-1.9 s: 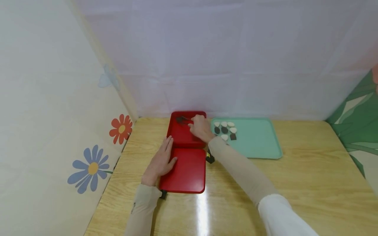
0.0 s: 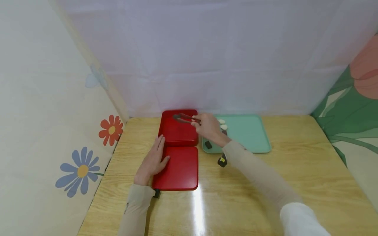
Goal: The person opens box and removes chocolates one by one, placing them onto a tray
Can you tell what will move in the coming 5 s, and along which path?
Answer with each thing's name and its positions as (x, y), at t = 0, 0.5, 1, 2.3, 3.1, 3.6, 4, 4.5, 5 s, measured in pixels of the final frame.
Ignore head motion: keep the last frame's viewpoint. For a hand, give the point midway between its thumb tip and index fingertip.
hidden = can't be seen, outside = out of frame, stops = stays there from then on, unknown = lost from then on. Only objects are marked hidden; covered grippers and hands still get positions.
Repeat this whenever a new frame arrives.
metal tongs: (187, 119) (191, 118) (199, 121) (220, 134) (227, 141) (228, 146) (229, 147) (229, 146) (227, 141)
dark oval chocolate: (176, 117) (178, 115) (185, 116) (207, 130) (214, 137) (216, 142) stops
right hand: (185, 121) (189, 121) (197, 125) (220, 139) (227, 146) (228, 151) (228, 151) (229, 151) (225, 145)

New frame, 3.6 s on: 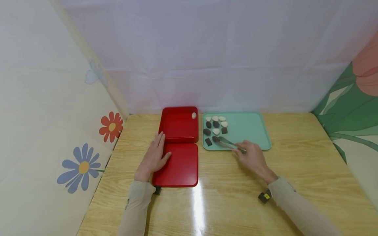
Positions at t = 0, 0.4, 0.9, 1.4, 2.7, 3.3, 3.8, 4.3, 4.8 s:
metal tongs: (228, 144) (229, 144) (229, 144) (227, 139) (204, 115) (195, 115) hidden hidden hidden
right hand: (228, 148) (228, 149) (229, 148) (225, 142) (201, 119) (193, 120) (186, 123) stops

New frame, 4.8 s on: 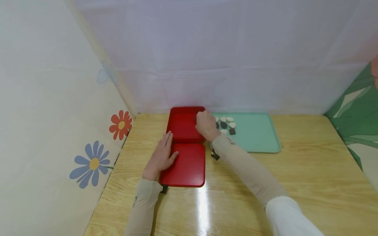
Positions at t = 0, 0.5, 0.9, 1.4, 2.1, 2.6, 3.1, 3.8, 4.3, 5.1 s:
metal tongs: hidden hidden (198, 117) (196, 116) (199, 114) (206, 115) (215, 117) (233, 124) (237, 128) (241, 136)
white oval chocolate: hidden hidden (197, 117) (193, 116) (194, 113) (198, 112) (206, 114) (222, 120) (227, 123) (230, 131)
right hand: (193, 124) (193, 124) (195, 123) (195, 122) (198, 120) (204, 121) (213, 123) (230, 129) (235, 133) (238, 140)

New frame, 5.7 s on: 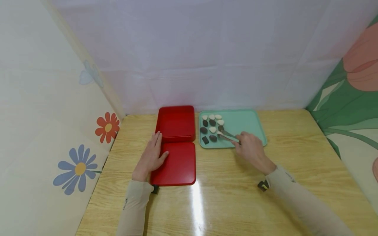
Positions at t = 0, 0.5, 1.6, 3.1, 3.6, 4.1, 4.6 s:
metal tongs: (229, 136) (230, 138) (234, 135) (249, 127) (255, 125) (260, 124) (264, 124)
right hand: (228, 142) (228, 143) (232, 139) (246, 131) (252, 128) (257, 128) (260, 127)

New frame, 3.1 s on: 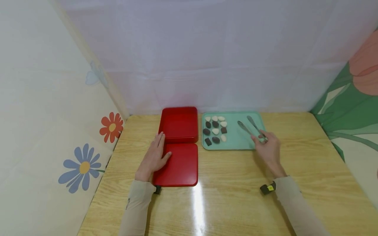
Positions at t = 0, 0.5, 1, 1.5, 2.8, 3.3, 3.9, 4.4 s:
metal tongs: (252, 129) (258, 127) (264, 126) (267, 127) (274, 128) stops
right hand: (249, 133) (255, 130) (260, 130) (264, 130) (269, 131) (269, 131) (267, 134) (269, 135)

